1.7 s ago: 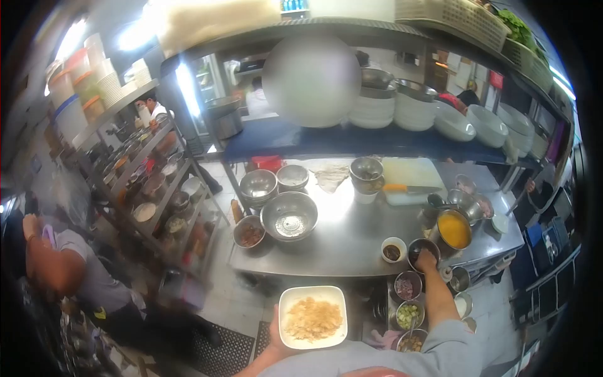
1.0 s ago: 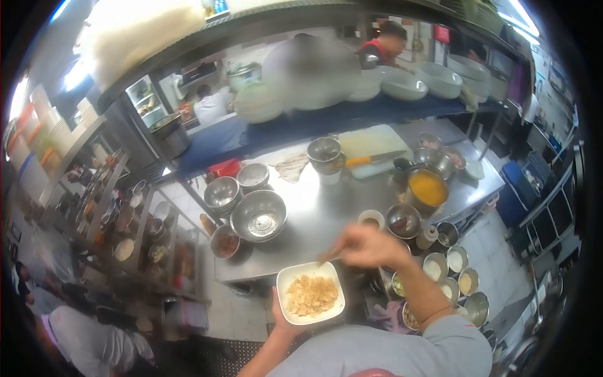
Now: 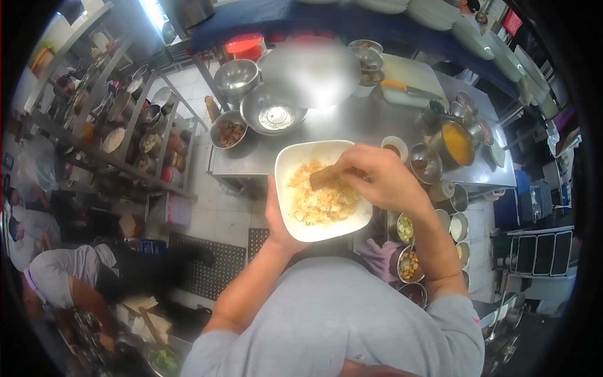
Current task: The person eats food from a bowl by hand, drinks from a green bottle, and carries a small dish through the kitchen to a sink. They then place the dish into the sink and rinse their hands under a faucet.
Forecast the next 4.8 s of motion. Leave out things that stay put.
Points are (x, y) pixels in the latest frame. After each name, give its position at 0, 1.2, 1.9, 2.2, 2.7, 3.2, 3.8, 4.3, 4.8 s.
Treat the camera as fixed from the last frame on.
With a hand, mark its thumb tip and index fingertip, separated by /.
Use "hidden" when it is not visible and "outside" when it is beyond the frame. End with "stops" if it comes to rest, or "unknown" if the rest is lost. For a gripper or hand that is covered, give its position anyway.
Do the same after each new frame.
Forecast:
white square bowl of rice: (322, 190) (334, 232) (307, 251) (302, 251) (315, 211) (314, 209) (314, 215) (312, 226) (312, 215)
brown strip of fried food: (324, 177) (371, 208) (328, 192) (317, 187) (304, 182) (303, 187) (303, 193) (300, 202) (298, 196)
left hand: (271, 176)/(317, 162) (270, 204)/(325, 193) (267, 236)/(303, 227) (272, 230)/(307, 221) (272, 200)/(308, 183) (276, 199)/(312, 180) (280, 206)/(312, 189) (272, 208)/(312, 199) (275, 202)/(310, 188)
right hand: (348, 178)/(340, 169) (399, 210)/(392, 188) (424, 341)/(427, 340) (481, 310)/(471, 314) (348, 226)/(350, 209) (333, 225)/(323, 211) (329, 235)/(311, 225) (332, 238)/(314, 228) (315, 246)/(330, 221)

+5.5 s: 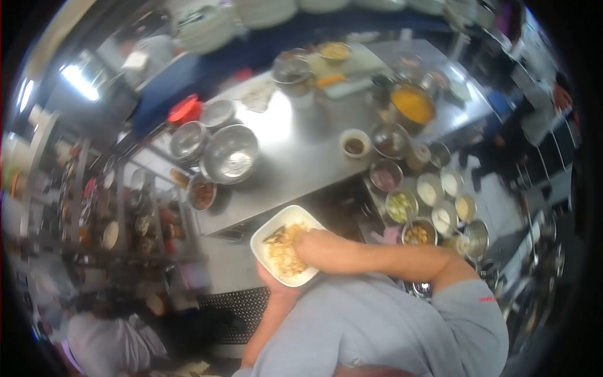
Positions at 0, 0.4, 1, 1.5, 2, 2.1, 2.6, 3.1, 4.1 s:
white square bowl of rice: (290, 245) (297, 248) (307, 243) (312, 255) (328, 277) (328, 269) (316, 254) (324, 258) (330, 249)
brown strip of fried food: (274, 235) (281, 234) (289, 228) (289, 227) (314, 242) (307, 237) (305, 227) (319, 230) (330, 225)
left hand: (259, 251)/(280, 227) (265, 248)/(287, 227) (269, 242)/(295, 224) (233, 255)/(288, 229) (248, 273)/(316, 258) (245, 265)/(313, 248) (260, 239)/(308, 230) (276, 242)/(315, 234) (279, 230)/(321, 218)
right hand: (312, 256)/(309, 253) (297, 239)/(297, 239) (327, 243)/(303, 229) (328, 250)/(287, 239) (309, 328)/(261, 320) (321, 302)/(284, 298) (328, 260)/(340, 257) (342, 246)/(330, 238) (348, 239)/(346, 231)

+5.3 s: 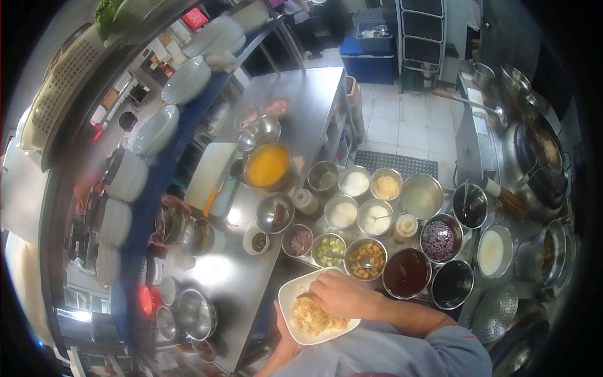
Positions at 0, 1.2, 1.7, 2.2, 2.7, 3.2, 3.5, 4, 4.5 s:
white square bowl of rice: hidden (294, 320) (279, 328) (281, 329) (268, 335) (263, 350) (245, 357) (278, 376) outside
right hand: (318, 299)/(316, 291) (296, 331)/(288, 324) (284, 323)/(276, 314) (290, 332)/(284, 324) (283, 341)/(273, 322) (275, 339)/(274, 333) (228, 353)/(226, 350) outside outside

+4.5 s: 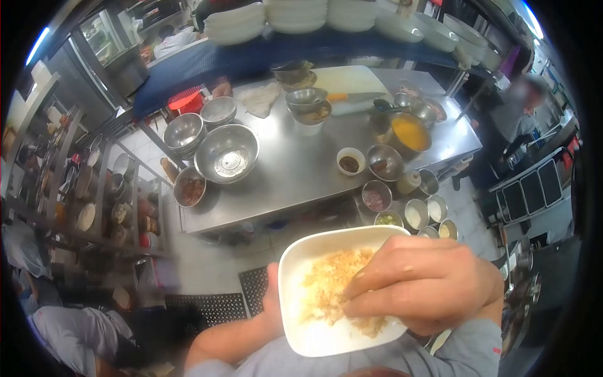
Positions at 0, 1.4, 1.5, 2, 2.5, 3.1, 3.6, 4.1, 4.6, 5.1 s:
white square bowl of rice: (345, 290) (230, 295) (214, 309) (215, 355) (230, 336) (251, 352) outside outside outside outside
left hand: (258, 265)/(328, 258) (203, 301)/(220, 280) (196, 318)/(204, 298) (208, 368)/(201, 351) (229, 349)/(216, 337) (253, 369)/(241, 356) outside outside outside outside
right hand: (376, 307)/(346, 305) (246, 304)/(224, 293) (221, 314)/(201, 307) (214, 257)/(217, 255) (210, 315)/(201, 319) (253, 347)/(241, 359) outside outside outside outside

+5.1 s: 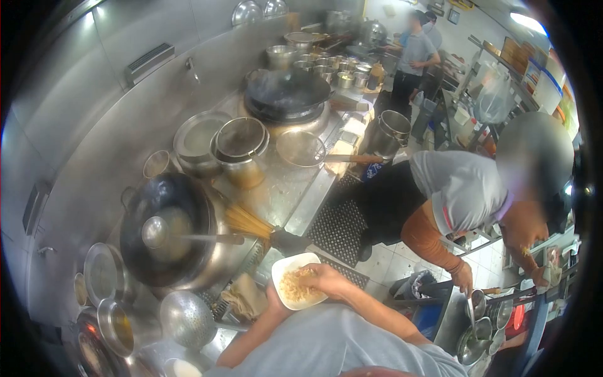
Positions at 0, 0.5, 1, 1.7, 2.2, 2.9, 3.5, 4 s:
white square bowl of rice: (299, 281) (295, 277) (311, 308) (324, 319) (310, 310) (313, 291) (318, 292) (319, 294)
left hand: (279, 274)/(299, 264) (271, 269)/(296, 258) (250, 280)/(288, 268) (261, 279)/(307, 267) (246, 280)/(293, 271) (264, 272)/(307, 264) (275, 273)/(316, 268) (274, 275)/(319, 271)
right hand: (298, 282)/(298, 275) (310, 279)/(296, 262) (331, 303)/(298, 282) (331, 332)/(308, 330) (368, 352)/(348, 351) (305, 295)/(296, 274) (313, 310)/(298, 296) (321, 300)/(309, 290)

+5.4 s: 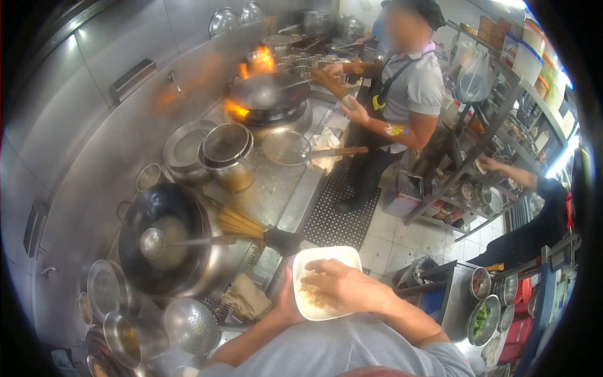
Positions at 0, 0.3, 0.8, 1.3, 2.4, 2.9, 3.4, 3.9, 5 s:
right hand: (322, 294)/(304, 281) (323, 296)/(309, 283) (323, 287)/(307, 275) (319, 280)/(312, 272) (324, 295)/(317, 276) (330, 297)/(323, 271) (327, 291)/(316, 280) (331, 285)/(319, 271) (324, 285)/(316, 275)

